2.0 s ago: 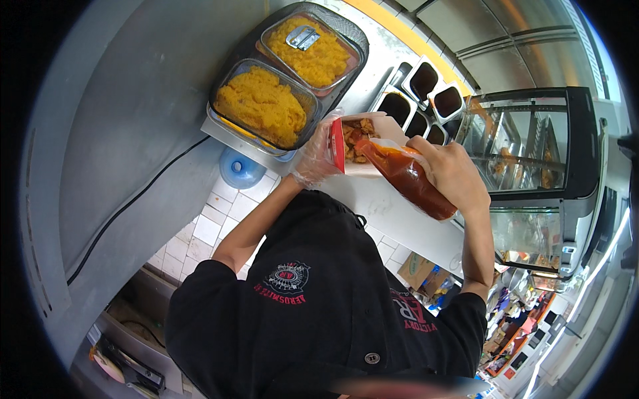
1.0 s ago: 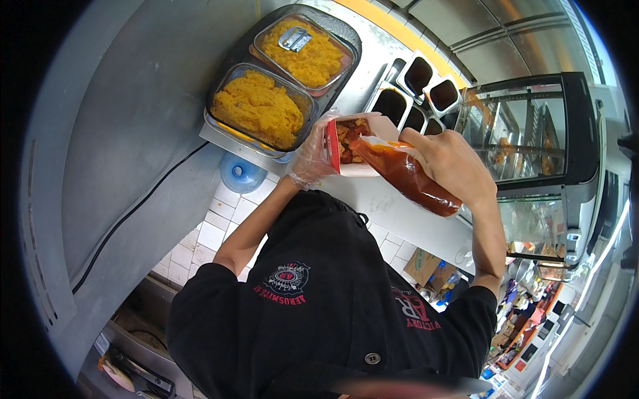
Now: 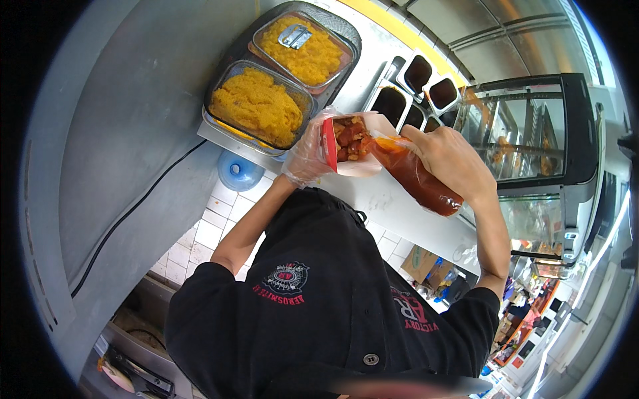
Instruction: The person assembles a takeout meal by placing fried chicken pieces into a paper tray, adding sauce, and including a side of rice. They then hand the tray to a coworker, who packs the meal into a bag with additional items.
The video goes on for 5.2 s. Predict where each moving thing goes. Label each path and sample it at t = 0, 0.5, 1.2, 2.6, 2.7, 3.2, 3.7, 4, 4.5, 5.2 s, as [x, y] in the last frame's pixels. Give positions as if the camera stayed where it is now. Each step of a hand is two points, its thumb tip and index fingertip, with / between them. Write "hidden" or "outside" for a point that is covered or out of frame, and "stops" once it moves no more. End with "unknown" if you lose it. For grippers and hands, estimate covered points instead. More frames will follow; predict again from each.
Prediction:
red and white paper tray of chicken: [354, 144] [350, 146] [351, 138] [283, 116] [273, 116] [256, 133] [255, 127] [275, 127] [383, 242] [399, 351]
plastic pouch of red sauce: [415, 176] [389, 165] [414, 162] [459, 69] [440, 45] [378, 55] [378, 59] [378, 59] hidden hidden
left hand: [349, 163]/[333, 114] [344, 161]/[332, 114] [343, 157]/[327, 111] [290, 150]/[263, 113] [278, 149]/[254, 118] [267, 163]/[232, 133] [267, 158]/[229, 123] [282, 160]/[247, 119] [369, 255]/[404, 221] [388, 355]/[402, 347]
right hand: [411, 145]/[413, 140] [389, 142]/[382, 128] [434, 160]/[436, 155] [495, 75]/[474, 72] [471, 44]/[455, 43] [388, 45]/[396, 50] [376, 58]/[389, 63] [397, 70]/[411, 71] [372, 258]/[410, 236] [385, 357]/[398, 357]

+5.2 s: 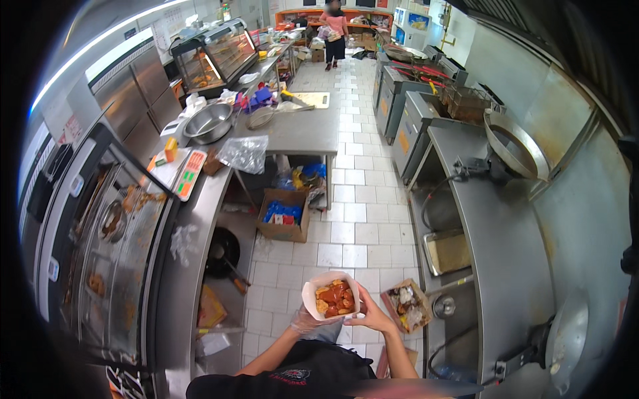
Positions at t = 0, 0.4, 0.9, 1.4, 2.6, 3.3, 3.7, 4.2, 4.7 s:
red and white paper tray of chicken: [332, 297] [373, 165] [371, 114] [357, 91] [354, 60] [336, 44] [297, 50] [268, 57] [264, 55]
left hand: [338, 323]/[329, 291] [374, 207]/[357, 178] [375, 144]/[355, 132] [365, 116]/[346, 110] [359, 76]/[346, 73] [339, 59]/[330, 59] [318, 67]/[313, 71] [311, 67]/[308, 72] [324, 85]/[325, 90]
right hand: [346, 322]/[353, 284] [407, 297]/[409, 300] [411, 212]/[409, 214] [395, 143]/[394, 143] [362, 79]/[356, 79] [341, 59]/[338, 58] [297, 62]/[294, 59] [271, 67]/[266, 64] [295, 84]/[294, 84]

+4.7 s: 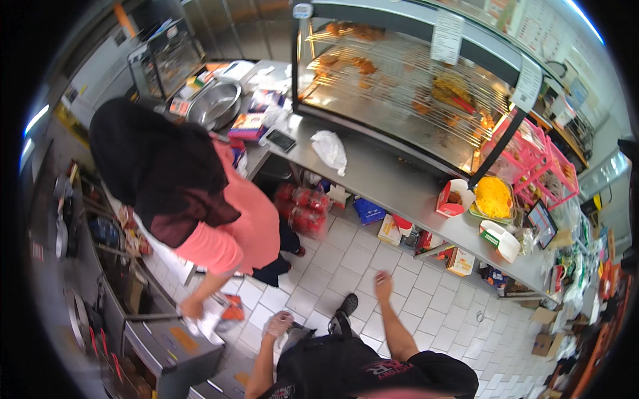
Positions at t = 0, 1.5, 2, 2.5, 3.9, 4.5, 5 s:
blue and orange meal box: [232, 307] [232, 307] [232, 307] [232, 307] [232, 307] [200, 254] [202, 259]
clear plastic bag with receipt: [217, 313] [217, 313] [217, 313] [217, 313] [217, 313] [182, 258] [183, 255]
left hand: [292, 317]/[290, 314] [202, 337]/[207, 339] [174, 265]/[174, 264] [173, 244]/[174, 243] [178, 238]/[180, 228] [169, 259]/[173, 258] [183, 259]/[185, 255]
right hand: [376, 277]/[377, 274] [276, 308]/[280, 308] [201, 295]/[206, 294] [181, 284]/[185, 283] [194, 287]/[198, 285] [170, 267]/[177, 264] [173, 265]/[176, 263]

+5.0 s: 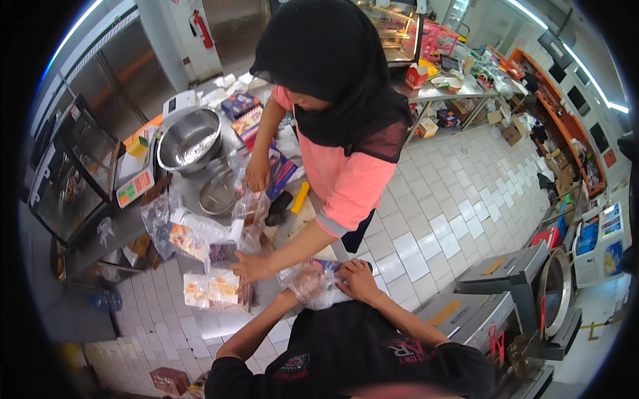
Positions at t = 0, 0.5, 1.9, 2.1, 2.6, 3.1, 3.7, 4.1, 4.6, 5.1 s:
blue and orange meal box: [326, 269] [334, 271] [336, 265] [336, 266] [319, 269] [301, 266] [296, 252] [295, 270] [307, 288] [303, 304]
left hand: [319, 285]/[316, 281] [320, 292]/[316, 284] [315, 272]/[301, 281] [320, 270]/[304, 275] [304, 269]/[297, 261] [283, 275]/[277, 261] [271, 254]/[259, 234] [262, 254]/[282, 243] [274, 270]/[298, 261] [273, 289]/[288, 281]
right hand: [339, 283]/[339, 276] [341, 283]/[344, 276] [364, 252]/[356, 249] [360, 258]/[354, 253] [347, 280]/[335, 257] [331, 263]/[324, 251] [315, 263]/[319, 223] [312, 258]/[305, 237] [318, 298]/[312, 281] [313, 316]/[315, 306]

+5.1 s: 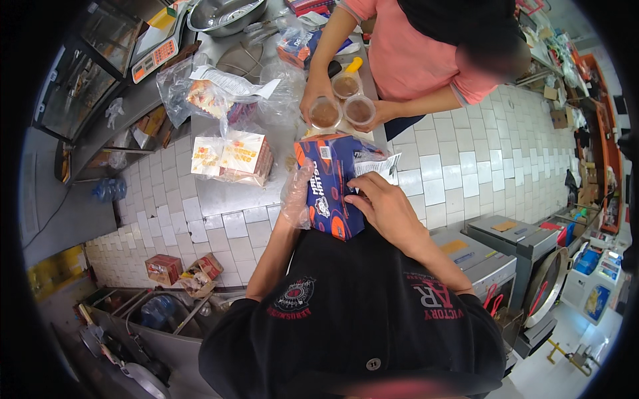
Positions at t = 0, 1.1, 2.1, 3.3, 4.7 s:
blue and orange meal box: [332, 187] [318, 196] [302, 197] [291, 182] [283, 192]
left hand: [306, 159]/[323, 155] [281, 174]/[307, 163] [296, 221]/[262, 176] [283, 181]/[278, 151] [266, 163]/[278, 146]
right hand: [349, 200]/[354, 188] [342, 201]/[336, 182] [315, 181]/[325, 151] [313, 151]/[299, 145] [315, 159]/[299, 159]

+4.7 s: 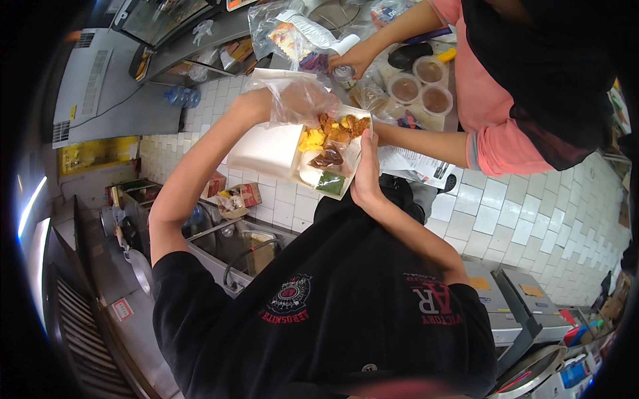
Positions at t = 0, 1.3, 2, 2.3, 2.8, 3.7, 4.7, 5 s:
blue and orange meal box: [327, 150] [337, 142] [342, 141] [339, 142] [344, 161] [376, 149] [357, 148] [346, 147]
fried chicken piece: [327, 123] [338, 111] [325, 94] [298, 102] [273, 167] [343, 142] [323, 138] hidden
left hand: [317, 116]/[336, 104] [334, 120]/[344, 99] [336, 110]/[335, 87] [301, 107]/[301, 91] [278, 167]/[274, 154] [341, 146]/[342, 140] [330, 141]/[326, 127] [326, 142]/[324, 129]
right hand: [369, 130]/[356, 125] [375, 124]/[367, 120] [377, 124]/[371, 116] [375, 126]/[367, 121] [377, 138]/[372, 136] [406, 127]/[403, 126] [368, 139]/[383, 117] [343, 138]/[341, 118]

